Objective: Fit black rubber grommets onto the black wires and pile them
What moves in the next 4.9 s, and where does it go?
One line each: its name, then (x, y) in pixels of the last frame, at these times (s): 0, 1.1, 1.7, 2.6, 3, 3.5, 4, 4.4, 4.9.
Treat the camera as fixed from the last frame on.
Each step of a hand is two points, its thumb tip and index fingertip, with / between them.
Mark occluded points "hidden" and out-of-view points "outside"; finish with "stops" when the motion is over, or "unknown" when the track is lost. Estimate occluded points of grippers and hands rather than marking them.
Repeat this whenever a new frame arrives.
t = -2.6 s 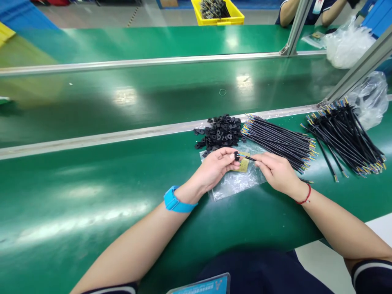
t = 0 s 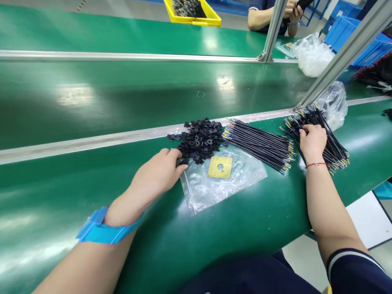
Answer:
black rubber grommet: (181, 162) (205, 172) (215, 166) (223, 172) (229, 184) (232, 177) (277, 129) hidden hidden
black wire with colored ends: hidden (232, 168) (234, 167) (236, 173) (234, 185) (236, 178) (282, 133) (308, 128) hidden
black rubber grommet: hidden hidden hidden hidden hidden hidden hidden (196, 160) (208, 160)
left hand: (183, 162)/(180, 158) (201, 173)/(207, 174) (219, 169)/(216, 163) (226, 177)/(219, 174) (226, 187)/(228, 187) (230, 183)/(228, 177) (208, 164)/(209, 155) (198, 163)/(199, 160) (207, 165)/(207, 161)
right hand: (304, 129)/(303, 128) (240, 170)/(236, 170) (240, 171)/(232, 170) (237, 178)/(231, 175) (237, 186)/(240, 195) (236, 181)/(235, 182) (279, 138)/(277, 138) (299, 128)/(296, 124) (243, 142)/(243, 141)

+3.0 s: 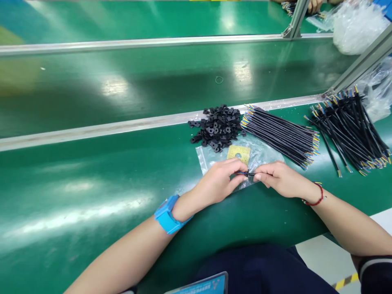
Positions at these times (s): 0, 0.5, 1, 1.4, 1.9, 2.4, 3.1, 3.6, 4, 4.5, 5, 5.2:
black rubber grommet: (247, 174) (251, 167) (304, 118) hidden hidden hidden hidden hidden hidden hidden hidden hidden
black wire with colored ends: (252, 175) (255, 168) (310, 123) (342, 118) hidden hidden hidden hidden hidden hidden hidden hidden
black rubber grommet: hidden hidden hidden (214, 146) (227, 148) (227, 149) (233, 154) (235, 155) (235, 156) (239, 161) (240, 164) (241, 166)
black wire with colored ends: hidden hidden hidden hidden hidden (249, 157) (252, 156) (250, 165) (253, 164) stops
left hand: (244, 176)/(246, 176) (249, 172)/(246, 167) (227, 152)/(227, 142) (216, 150)/(217, 147) (226, 153)/(226, 149) (229, 154)/(231, 149) (236, 155)/(237, 149) (237, 157)/(239, 149) (236, 157)/(240, 149) (240, 163)/(244, 156) (242, 166)/(247, 159) (243, 168)/(247, 162)
right hand: (255, 177)/(258, 186) (254, 171)/(253, 172) (305, 128)/(302, 129) (331, 118)/(326, 113) (263, 131)/(262, 131) (261, 162)/(253, 159) (262, 162)/(252, 156) (260, 169)/(250, 165) (262, 168)/(251, 165) (264, 163)/(255, 160) stops

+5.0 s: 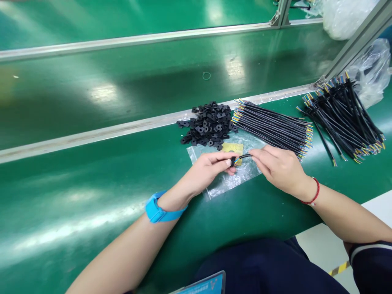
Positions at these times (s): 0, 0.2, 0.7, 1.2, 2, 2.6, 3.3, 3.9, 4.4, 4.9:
black rubber grommet: (233, 161) (233, 163) (234, 166) (236, 169) (228, 158) (230, 156) (241, 166) (243, 163) (246, 164) hidden
black wire with colored ends: (247, 155) (246, 157) (246, 160) (246, 161) (244, 163) (247, 159) (246, 167) (248, 163) (251, 165) (338, 104)
left hand: (234, 163)/(239, 155) (236, 165)/(240, 159) (235, 167)/(241, 163) (238, 172)/(243, 170) (230, 160)/(236, 155) (233, 159)/(237, 151) (239, 168)/(243, 166) (241, 167)/(237, 162) (238, 168)/(241, 160) (208, 144)/(208, 137)
right hand: (255, 158)/(250, 156) (255, 161)/(248, 158) (252, 162)/(250, 159) (251, 164)/(250, 162) (253, 168)/(249, 164) (253, 164)/(251, 163) (247, 169)/(255, 180) (247, 168)/(247, 166) (249, 162)/(252, 174) (330, 103)/(329, 99)

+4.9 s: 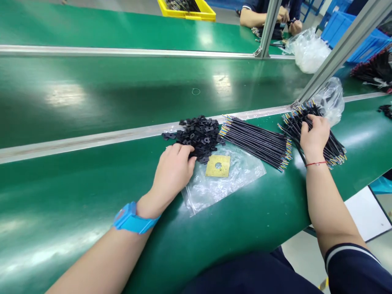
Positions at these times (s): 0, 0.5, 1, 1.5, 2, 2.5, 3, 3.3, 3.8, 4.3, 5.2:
black rubber grommet: hidden (196, 156) (203, 159) (210, 162) (213, 165) (217, 166) (221, 170) (225, 175) (231, 173) (232, 177) hidden
black wire with colored ends: hidden hidden (228, 167) (229, 168) (232, 166) (229, 173) (235, 171) (233, 176) (236, 173) (236, 177) hidden
left hand: (195, 157)/(196, 150) (195, 158)/(199, 157) (207, 172)/(214, 169) (209, 165)/(214, 160) (216, 166)/(214, 161) (218, 168)/(218, 163) (225, 172)/(221, 168) (224, 178)/(224, 175) (227, 179)/(229, 171) (228, 181)/(231, 177) (182, 152)/(183, 151)
right hand: (303, 122)/(303, 119) (249, 142)/(248, 142) (242, 169)/(231, 165) (240, 173)/(232, 171) (240, 171)/(231, 167) (239, 176)/(230, 174) (238, 173)/(231, 169) (235, 178)/(236, 180) (233, 176)/(236, 183) (233, 180)/(238, 188) (252, 138)/(249, 133)

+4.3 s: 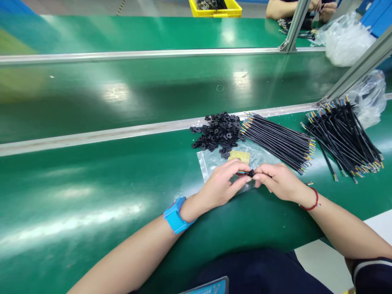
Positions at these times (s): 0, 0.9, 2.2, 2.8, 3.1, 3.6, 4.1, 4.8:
black rubber grommet: hidden (204, 142) (220, 153) (230, 157) (232, 161) (234, 164) (234, 165) (241, 166)
black wire with colored ends: hidden hidden (249, 160) (249, 164) (250, 165) (250, 164) (249, 166) (252, 168)
left hand: (248, 177)/(250, 173) (206, 145)/(206, 144) (220, 156)/(221, 154) (231, 160)/(234, 154) (232, 165)/(235, 154) (236, 166)/(238, 161) (238, 165)/(239, 160) (243, 169)/(241, 166)
right hand: (252, 176)/(256, 184) (272, 136)/(269, 131) (260, 164)/(253, 162) (256, 168)/(250, 165) (257, 168)/(250, 165) (260, 167)/(255, 167) (258, 171)/(254, 169) (256, 171)/(254, 171)

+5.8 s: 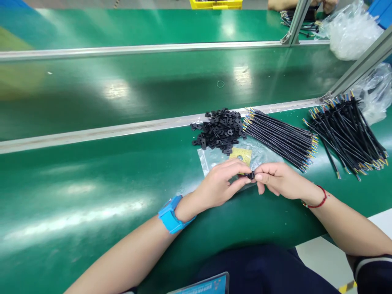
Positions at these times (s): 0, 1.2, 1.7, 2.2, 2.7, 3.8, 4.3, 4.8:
black rubber grommet: hidden (231, 151) (229, 149) (230, 150) (234, 153) (243, 162) (250, 173) (252, 168)
black wire with colored ends: hidden hidden (250, 156) (253, 160) (252, 156) (253, 163) (254, 174) (256, 169)
left hand: (250, 180)/(252, 178) (233, 155)/(231, 150) (229, 150)/(227, 147) (232, 153)/(230, 148) (237, 156)/(234, 151) (246, 165)/(240, 161) (248, 176)/(249, 176) (249, 173)/(247, 170)
right hand: (253, 177)/(257, 190) (281, 136)/(279, 137) (267, 160)/(252, 157) (264, 163)/(257, 161) (261, 161)/(251, 155) (257, 166)/(253, 165) (253, 175)/(253, 183) (256, 171)/(255, 174)

